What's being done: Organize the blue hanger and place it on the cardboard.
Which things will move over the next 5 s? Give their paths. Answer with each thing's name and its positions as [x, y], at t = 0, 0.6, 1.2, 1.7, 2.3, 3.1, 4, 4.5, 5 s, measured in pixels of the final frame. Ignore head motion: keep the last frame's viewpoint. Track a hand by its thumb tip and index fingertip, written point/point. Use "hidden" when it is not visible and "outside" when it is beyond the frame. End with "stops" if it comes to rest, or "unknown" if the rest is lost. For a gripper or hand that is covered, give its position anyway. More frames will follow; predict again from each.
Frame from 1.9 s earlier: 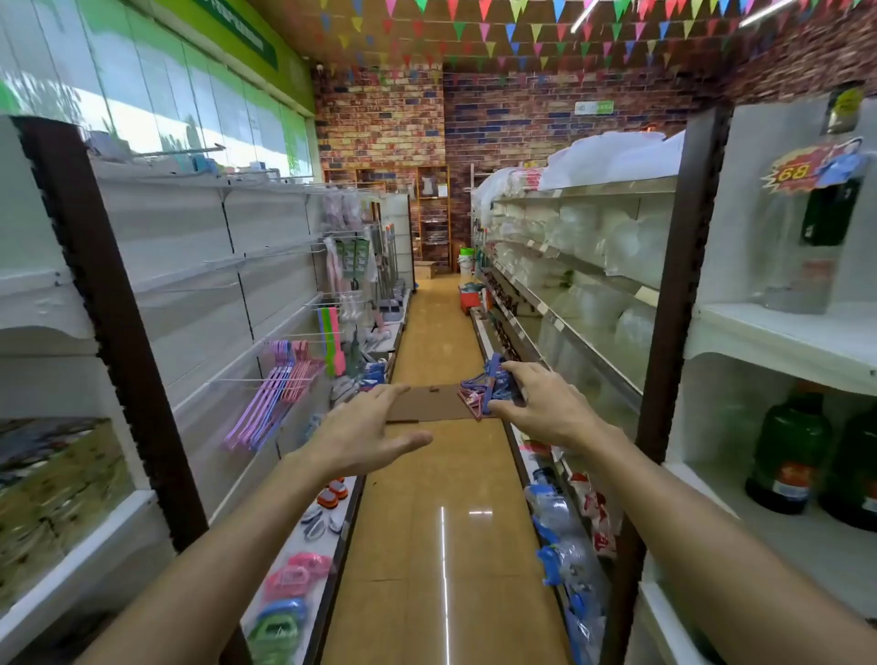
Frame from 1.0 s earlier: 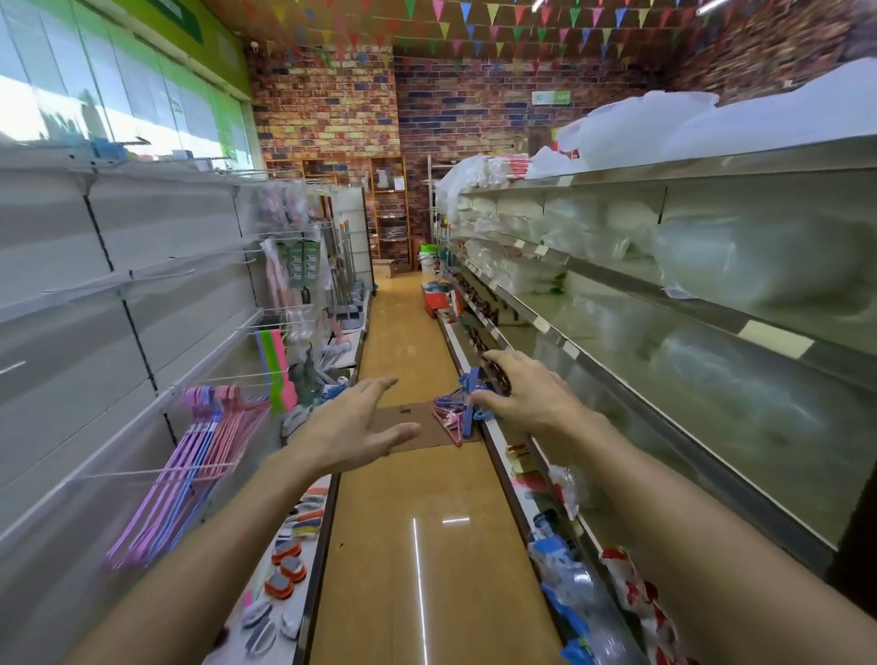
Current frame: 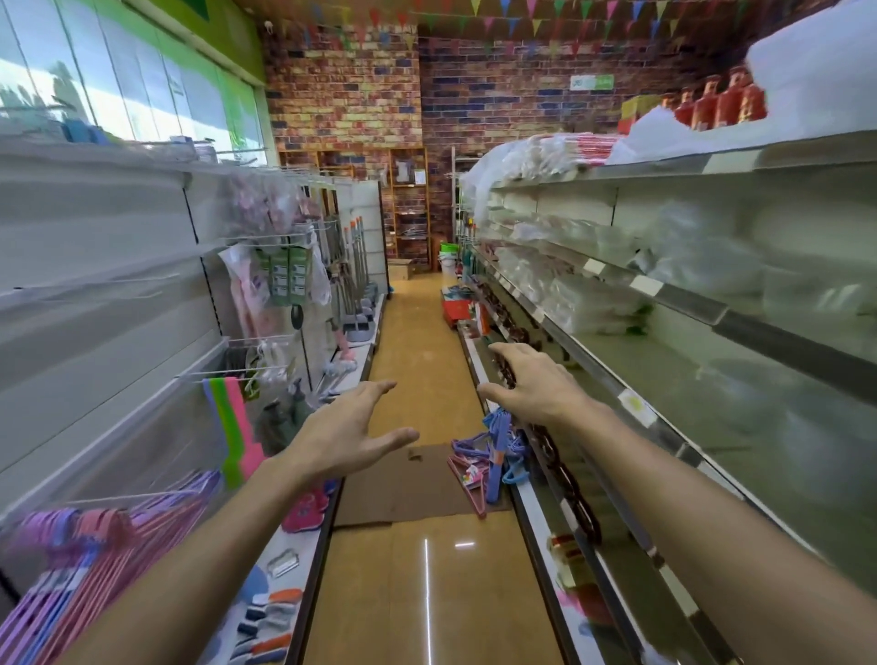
blue hanger bundle with paper label: [496, 459] [496, 459] [496, 459] [496, 459] [496, 459] [496, 459] [501, 455] [497, 451] [486, 437]
left hand: [418, 428]/[395, 372] [407, 325]/[398, 302] [410, 292]/[402, 279] [403, 291]/[397, 280] [418, 332]/[414, 322] [434, 424]/[429, 412] [459, 437]/[459, 431] [465, 443]/[466, 439] [464, 431]/[466, 434]
right hand: [477, 383]/[491, 339] [443, 314]/[456, 293] [436, 284]/[445, 271] [425, 283]/[433, 273] [433, 326]/[440, 317] [448, 412]/[455, 403] [495, 419]/[505, 408] [495, 411]/[498, 411] [485, 403]/[488, 401]

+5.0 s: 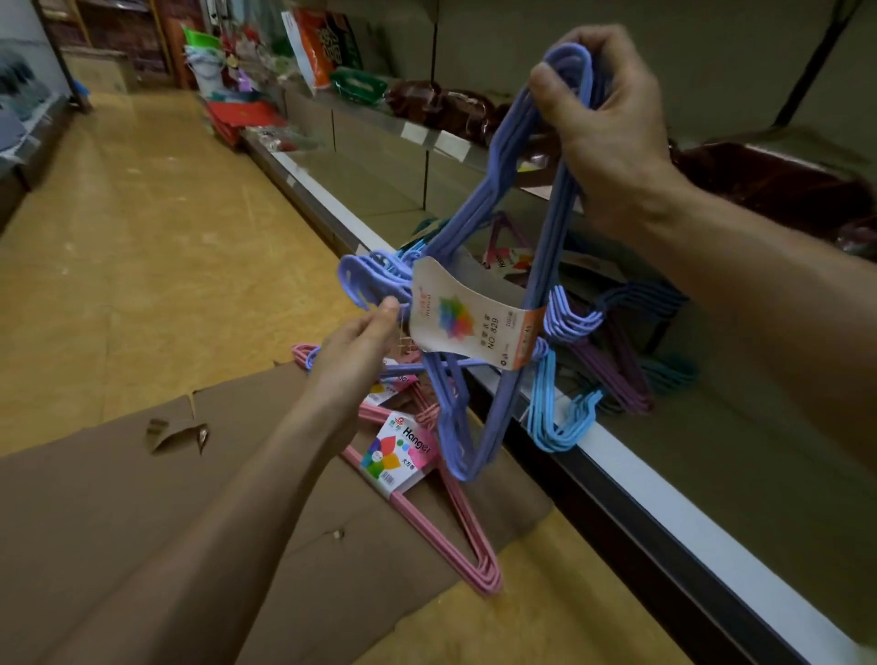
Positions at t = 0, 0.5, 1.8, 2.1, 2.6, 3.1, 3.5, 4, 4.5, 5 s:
blue hanger bundle with paper label: [480, 308] [321, 390] [192, 477] [132, 493] outside outside outside outside outside outside
left hand: [390, 296]/[400, 310] [204, 304]/[236, 343] [121, 361]/[115, 350] outside outside outside outside outside outside [214, 319]/[224, 306]
right hand: [539, 76]/[553, 63] [431, 196]/[432, 200] [161, 510]/[185, 531] [22, 580]/[60, 568] outside outside outside outside outside [333, 418]/[335, 388]

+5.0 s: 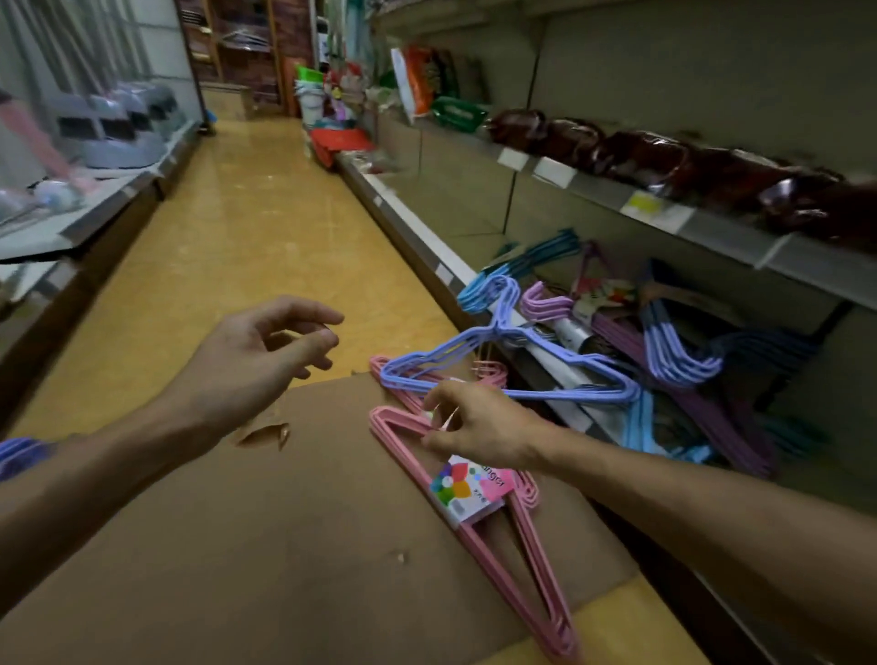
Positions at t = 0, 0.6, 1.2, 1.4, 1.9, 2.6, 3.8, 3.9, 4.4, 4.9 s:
blue hanger bundle without label: [504, 359] [501, 353] [485, 351] [461, 340] [302, 365] [156, 475] outside outside outside outside
left hand: [333, 328]/[343, 315] [460, 344]/[467, 332] [447, 351]/[454, 342] [415, 341]/[423, 331] [293, 306]/[268, 297] [113, 280]/[126, 314] outside outside outside outside
right hand: [422, 438]/[424, 407] [544, 373]/[553, 342] [564, 365]/[562, 361] [550, 356]/[550, 351] [422, 384]/[416, 375] [219, 529]/[244, 488] outside outside outside outside

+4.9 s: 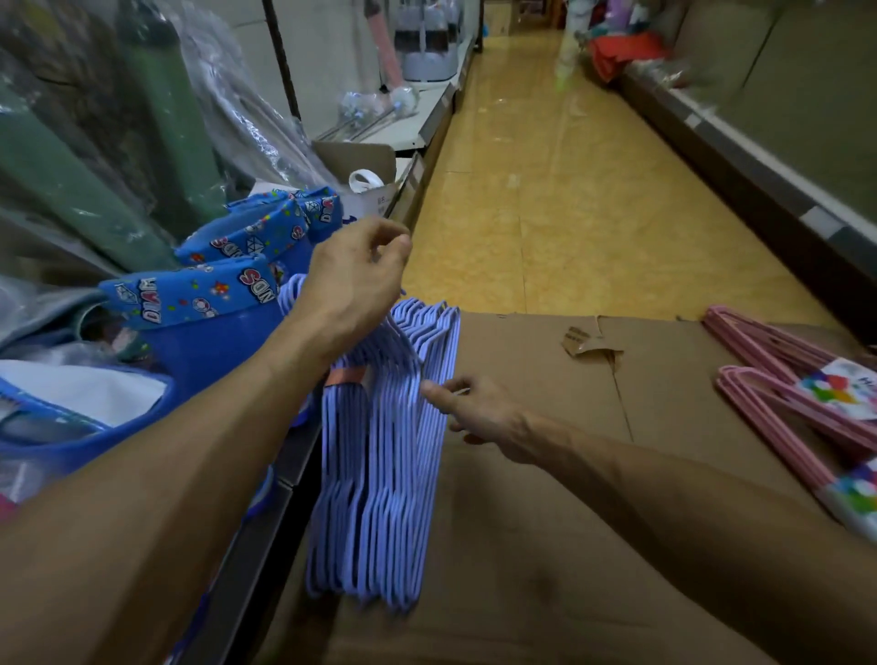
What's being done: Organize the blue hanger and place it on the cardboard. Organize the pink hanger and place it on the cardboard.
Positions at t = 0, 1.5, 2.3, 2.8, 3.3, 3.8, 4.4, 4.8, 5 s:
blue hanger bundle with paper label: outside outside outside outside outside outside [671, 242] [695, 268] [703, 268]
left hand: [403, 232]/[409, 228] outside outside outside outside outside [794, 73]/[722, 78] [785, 54]/[772, 33] [809, 40]/[791, 19]
right hand: [419, 378]/[435, 399] outside outside outside outside outside [859, 340]/[859, 336] [793, 349]/[786, 371] [757, 263]/[714, 314]

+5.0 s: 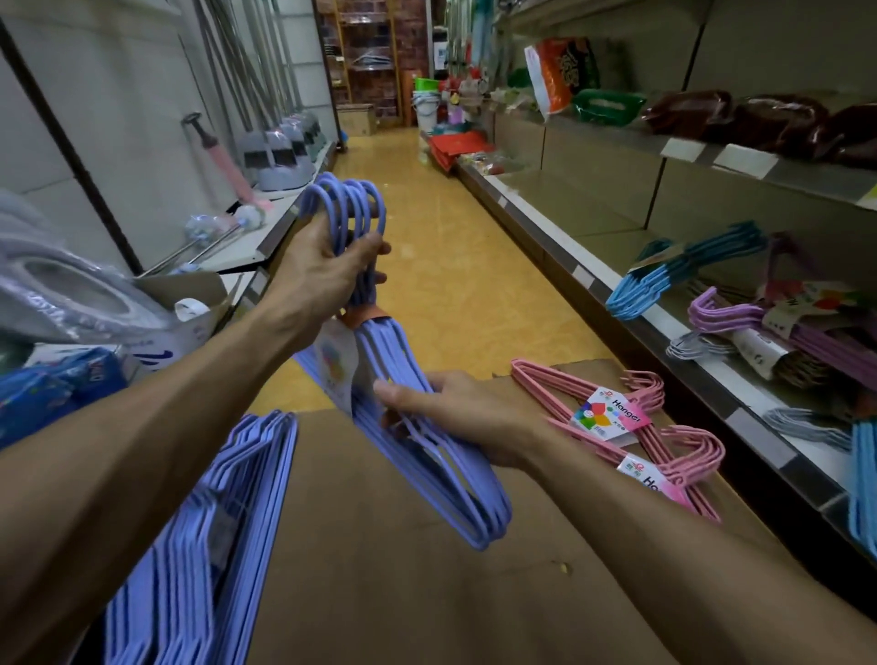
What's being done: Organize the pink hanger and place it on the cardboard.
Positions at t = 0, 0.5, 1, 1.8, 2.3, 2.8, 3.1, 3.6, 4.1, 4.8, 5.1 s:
blue hanger bundle with paper label: [386, 377] [360, 426] [294, 522] [258, 560] [268, 553] stops
pink hanger bundle with label: [651, 477] [651, 477] [651, 477] [651, 477] [651, 477] [651, 477] [637, 509] [617, 475] [502, 417] [392, 417] [363, 453]
left hand: [375, 232]/[374, 213] [331, 292]/[337, 278] [231, 425]/[240, 371] [226, 403]/[211, 413] [412, 299]/[411, 310] [604, 314]/[611, 303] [653, 344]/[655, 335] [586, 334]/[592, 335] [549, 325]/[539, 336] [406, 287]/[401, 291] [350, 332]/[326, 343]
right hand: [372, 387]/[384, 418] [334, 432]/[318, 423] [268, 538]/[274, 513] [242, 578]/[262, 585] [459, 466]/[452, 477] [666, 491]/[676, 491] [692, 589]/[705, 559] [664, 530]/[655, 533] [538, 452]/[536, 460] [371, 424]/[359, 407] [343, 471]/[337, 442]

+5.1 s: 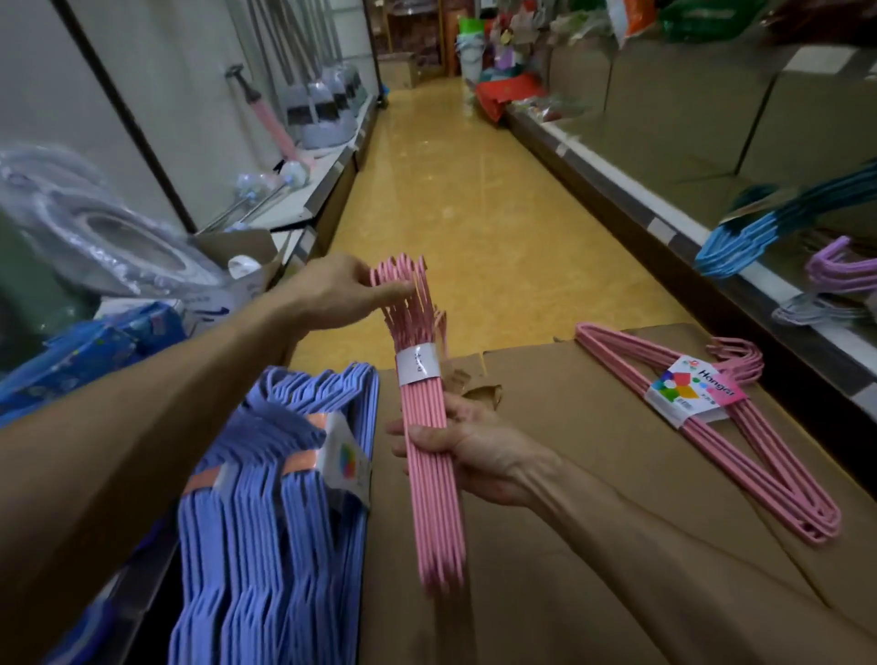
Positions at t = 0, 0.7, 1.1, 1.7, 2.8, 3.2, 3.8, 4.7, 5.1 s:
pink hanger bundle with label: [426, 418] [368, 502] [371, 507] [364, 505] stops
pink hanger bundle with label: [702, 398] [702, 398] [702, 398] [702, 398] [689, 394] [644, 356] [543, 393] [402, 475] [401, 495]
left hand: [418, 284]/[387, 298] [326, 404]/[324, 364] [342, 386]/[342, 352] [534, 298]/[540, 289] [666, 339]/[678, 335] [678, 311]/[649, 284] [561, 286]/[557, 277] [379, 364]/[370, 340] [372, 379]/[369, 371]
right hand: [410, 437]/[401, 406] [344, 529]/[346, 501] [360, 521]/[372, 516] [614, 443]/[605, 437] [744, 447]/[734, 444] [700, 399]/[706, 385] [573, 396]/[548, 392] [394, 507]/[387, 493] [392, 530]/[384, 511]

